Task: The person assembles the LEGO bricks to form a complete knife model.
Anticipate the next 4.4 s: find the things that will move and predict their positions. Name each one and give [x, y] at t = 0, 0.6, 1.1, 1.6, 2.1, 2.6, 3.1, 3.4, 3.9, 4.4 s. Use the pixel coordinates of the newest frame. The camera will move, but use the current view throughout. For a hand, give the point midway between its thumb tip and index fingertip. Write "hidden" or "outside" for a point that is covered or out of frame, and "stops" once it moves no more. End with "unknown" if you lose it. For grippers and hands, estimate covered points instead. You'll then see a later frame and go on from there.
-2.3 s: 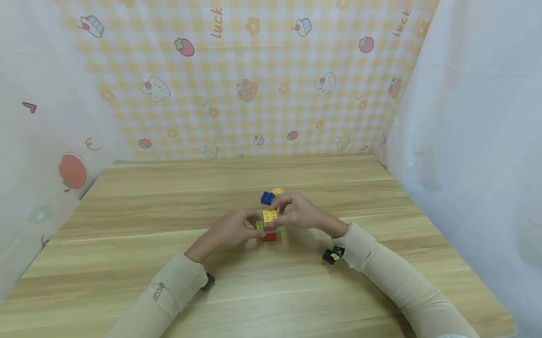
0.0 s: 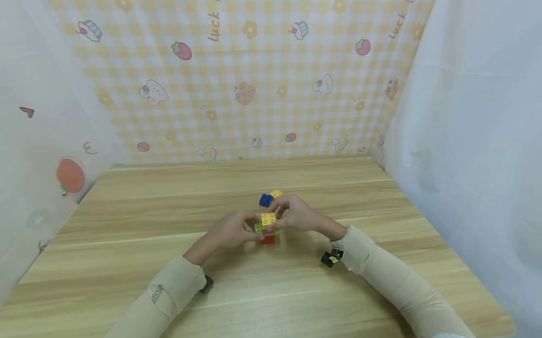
right hand: [264, 225] [269, 218] [270, 202] [267, 204] stops

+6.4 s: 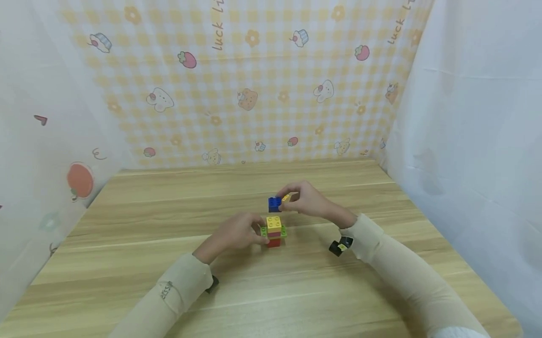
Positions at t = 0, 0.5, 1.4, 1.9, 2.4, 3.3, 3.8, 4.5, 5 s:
blue square LEGO brick: [274, 204] [273, 214] stops
right hand: [274, 204] [273, 213] [272, 216] [272, 217] [271, 218] [271, 219] [271, 220] [272, 218] [277, 203]

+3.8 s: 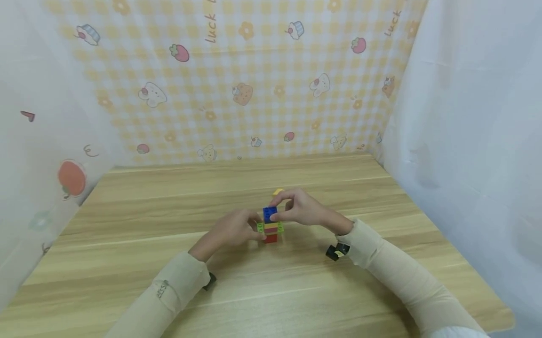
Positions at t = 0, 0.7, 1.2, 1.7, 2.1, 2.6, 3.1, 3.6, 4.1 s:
right hand: [267, 216] [268, 214] [273, 200] [276, 196] [277, 195] [277, 194] [277, 197] [276, 194] [276, 191]

